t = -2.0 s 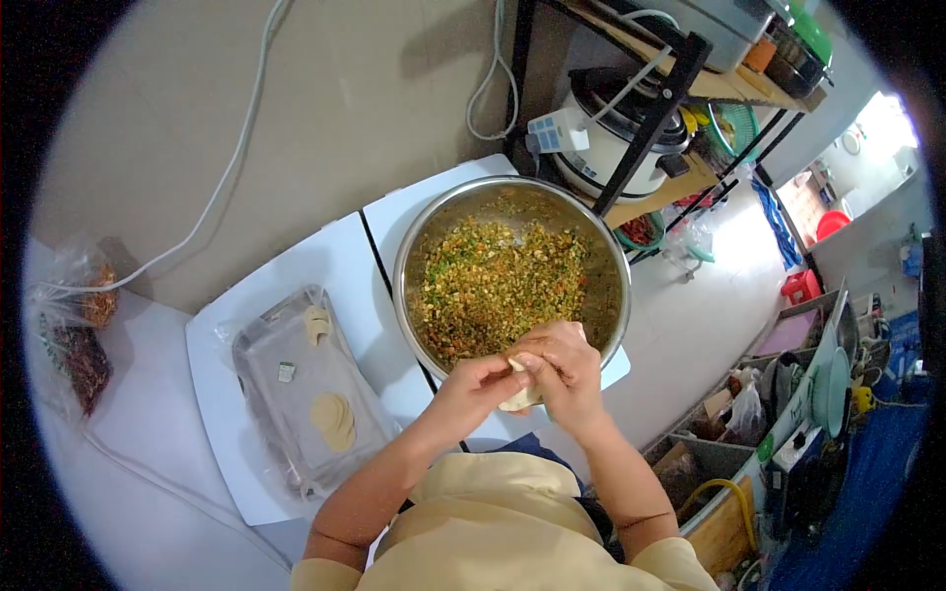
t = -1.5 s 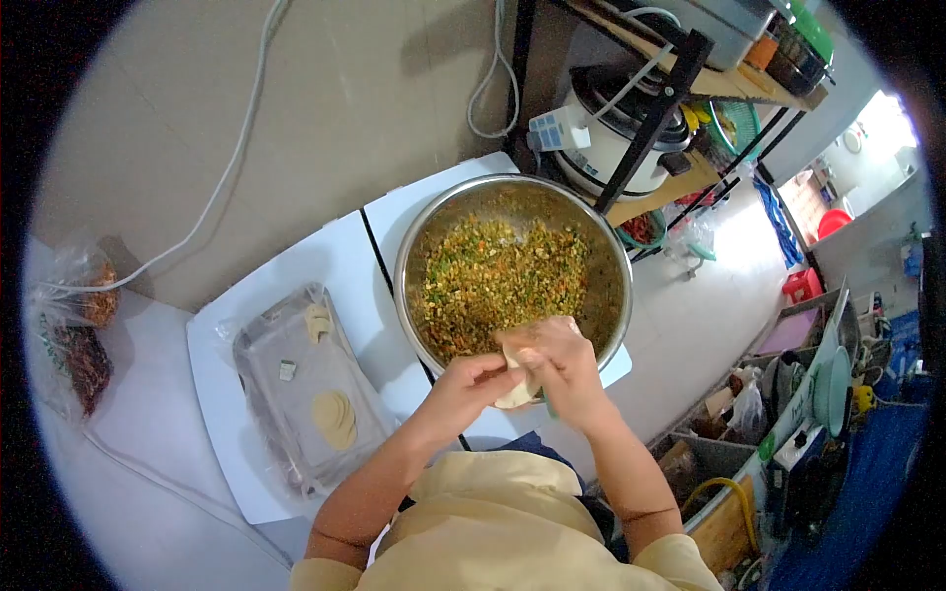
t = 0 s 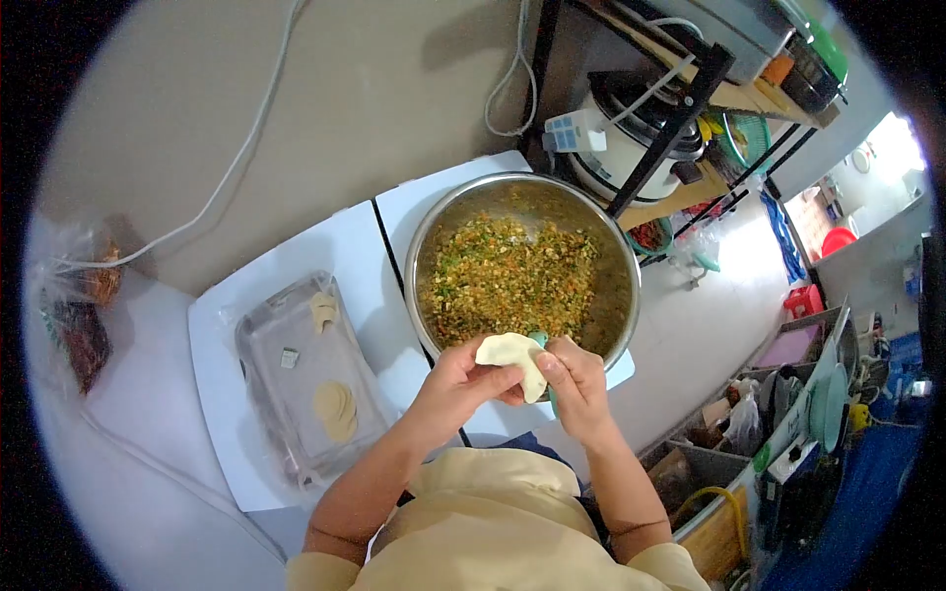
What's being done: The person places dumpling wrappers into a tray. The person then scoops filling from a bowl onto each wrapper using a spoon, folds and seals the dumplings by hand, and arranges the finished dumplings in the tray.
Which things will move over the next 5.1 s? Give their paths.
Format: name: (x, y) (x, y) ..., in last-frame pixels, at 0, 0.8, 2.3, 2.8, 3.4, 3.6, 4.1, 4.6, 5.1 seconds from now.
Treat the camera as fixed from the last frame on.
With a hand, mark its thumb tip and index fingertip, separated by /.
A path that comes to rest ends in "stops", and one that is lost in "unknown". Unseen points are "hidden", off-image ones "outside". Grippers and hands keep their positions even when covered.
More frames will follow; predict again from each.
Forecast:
mint green plastic spoon: (541, 343) (541, 343) (541, 343) (541, 343) (541, 343) (541, 343) (541, 343) (540, 365) (558, 321)
pale dumpling wrapper / dumpling: (514, 359) (495, 347) (328, 330) stops
pale dumpling wrapper / dumpling: (331, 402) (331, 402) (331, 402) (331, 402) (331, 398) (330, 398) (329, 398) (334, 398) (308, 399)
left hand: (516, 371)/(523, 354) (502, 358)/(501, 340) (325, 334)/(319, 329) (309, 374)/(305, 372) (322, 399)/(309, 398) (320, 402)/(309, 398) (317, 398)/(311, 388) (321, 403)/(313, 397) (291, 401)/(296, 394)
right hand: (540, 359)/(544, 378) (536, 371)/(528, 387) (535, 361)/(534, 333) (605, 366)/(600, 365) (588, 391)/(574, 373) (579, 398)/(562, 376) (579, 403)/(555, 379) (551, 394)/(543, 375) (580, 332)/(575, 327)

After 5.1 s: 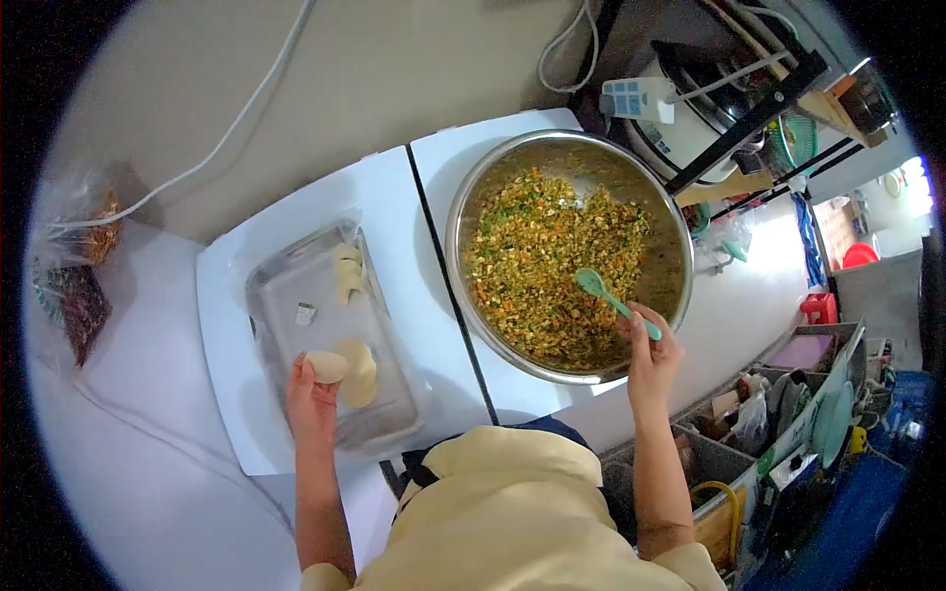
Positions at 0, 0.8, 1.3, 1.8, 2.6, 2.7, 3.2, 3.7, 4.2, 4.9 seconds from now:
mint green plastic spoon: (613, 301) (613, 296) (586, 339) (623, 317) (623, 337) stops
pale dumpling wrapper / dumpling: (325, 366) (488, 327) (549, 294) (535, 294) (567, 344) (567, 345) (575, 357) (580, 370) (577, 366) (586, 368)
left hand: (306, 366)/(311, 359) (479, 316)/(494, 305) (526, 279)/(556, 274) (523, 287)/(541, 274) (561, 320)/(585, 309) (562, 323)/(586, 311) (580, 396)/(594, 327) (576, 396)/(591, 343) (587, 392)/(594, 346) (581, 383)/(599, 346)
right hand: (637, 317)/(630, 310) (662, 302)/(645, 301) (597, 393)/(603, 366) (660, 370)/(645, 342) (587, 382)/(595, 367) (587, 382)/(594, 369) (594, 388)/(606, 370) (588, 395)/(597, 372) (594, 384)/(609, 363) (613, 377)/(629, 352)

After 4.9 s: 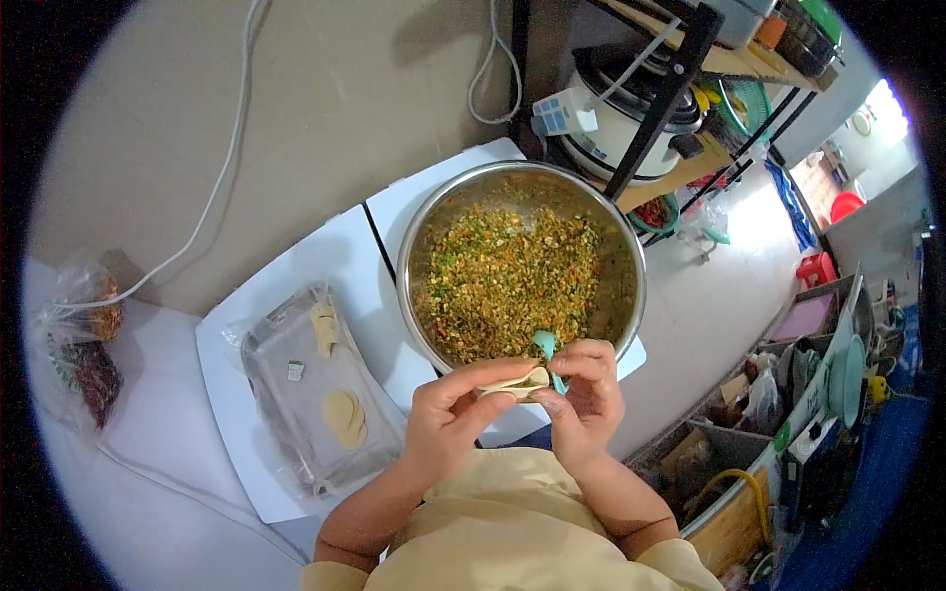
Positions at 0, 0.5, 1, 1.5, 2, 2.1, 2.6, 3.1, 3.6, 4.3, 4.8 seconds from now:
pale dumpling wrapper / dumpling: (516, 386) (510, 374) (500, 377) (502, 385) (500, 385) (500, 388) (499, 396) (499, 399) (505, 380) (516, 387) (523, 389)
left hand: (507, 399)/(520, 364) (503, 383)/(516, 356) (499, 383)/(499, 363) (504, 393)/(499, 373) (508, 392)/(503, 373) (512, 395)/(504, 365) (521, 404)/(504, 350) (525, 404)/(513, 346) (525, 391)/(526, 352) (532, 397)/(538, 381) (529, 398)/(538, 385)
right hand: (536, 390)/(547, 365) (541, 364)/(538, 356) (531, 369)/(531, 348) (528, 386)/(529, 367) (524, 387)/(529, 374) (522, 386)/(525, 372) (521, 393)/(520, 377) (516, 391)/(514, 379) (527, 381)/(525, 371) stops

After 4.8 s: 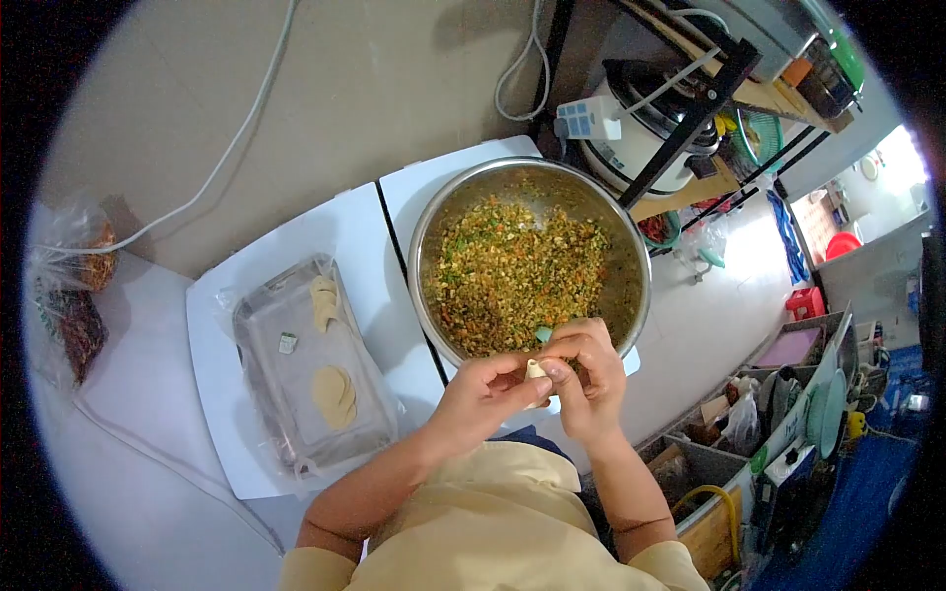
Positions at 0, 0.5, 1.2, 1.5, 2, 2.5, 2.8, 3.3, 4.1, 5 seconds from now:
pale dumpling wrapper / dumpling: (537, 378) (530, 381) (525, 369) (518, 367) (508, 368) (499, 366) (482, 364) (433, 382) (329, 336) (332, 328)
left hand: (542, 387)/(549, 376) (537, 388)/(546, 381) (523, 375)/(530, 370) (528, 388)/(537, 371) (517, 376)/(524, 353) (499, 375)/(508, 367) (479, 372)/(485, 355) (425, 384)/(432, 351) (325, 339)/(322, 333) (315, 375)/(309, 371)
right hand: (544, 363)/(540, 356) (539, 365)/(536, 357) (549, 349)/(526, 338) (528, 351)/(516, 342) (535, 350)/(515, 335) (529, 367)/(527, 379) (515, 370)/(511, 384) (453, 371)/(446, 372) (427, 397)/(406, 378) (616, 355)/(608, 344)

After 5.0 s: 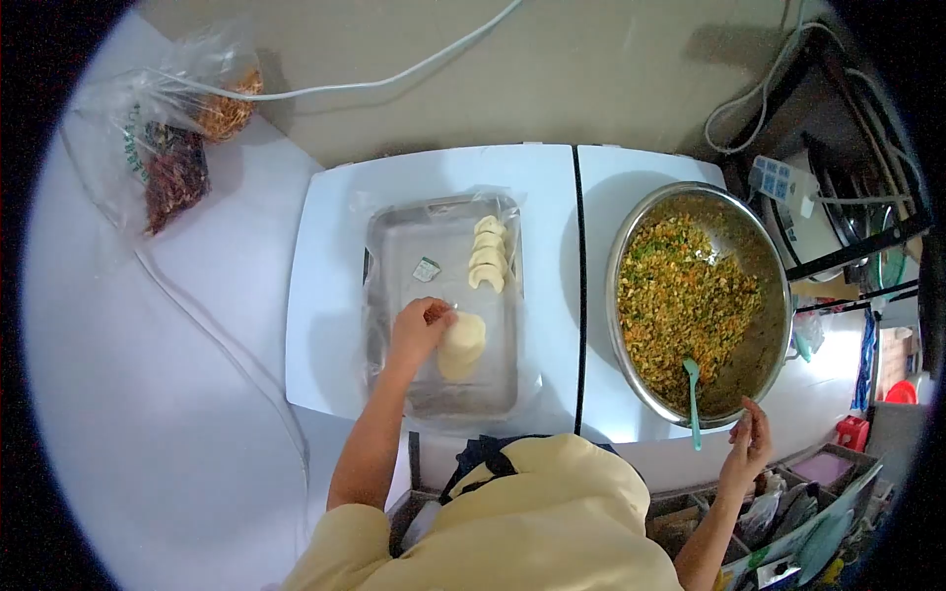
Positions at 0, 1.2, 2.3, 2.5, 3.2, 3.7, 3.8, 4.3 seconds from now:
mint green plastic spoon: (693, 400) (696, 395) (689, 328) (692, 325) (722, 367) (700, 366) (700, 370) (713, 398)
round pale dumpling wrapper: (463, 334) (465, 333) (584, 367) (572, 341) (679, 319) (676, 316) (675, 314) (670, 327)
left hand: (450, 316)/(443, 308) (450, 334)/(443, 324) (574, 339)/(591, 337) (563, 323)/(577, 313) (671, 298)/(693, 301) (668, 296)/(688, 298) (666, 295)/(686, 296) (665, 302)/(685, 305)
right hand: (750, 414)/(745, 400) (679, 433)/(688, 403) (706, 337)/(692, 332) (715, 330)/(697, 325) (707, 415)/(719, 390) (681, 437)/(691, 405) (680, 442)/(691, 411) (703, 439)/(713, 414)

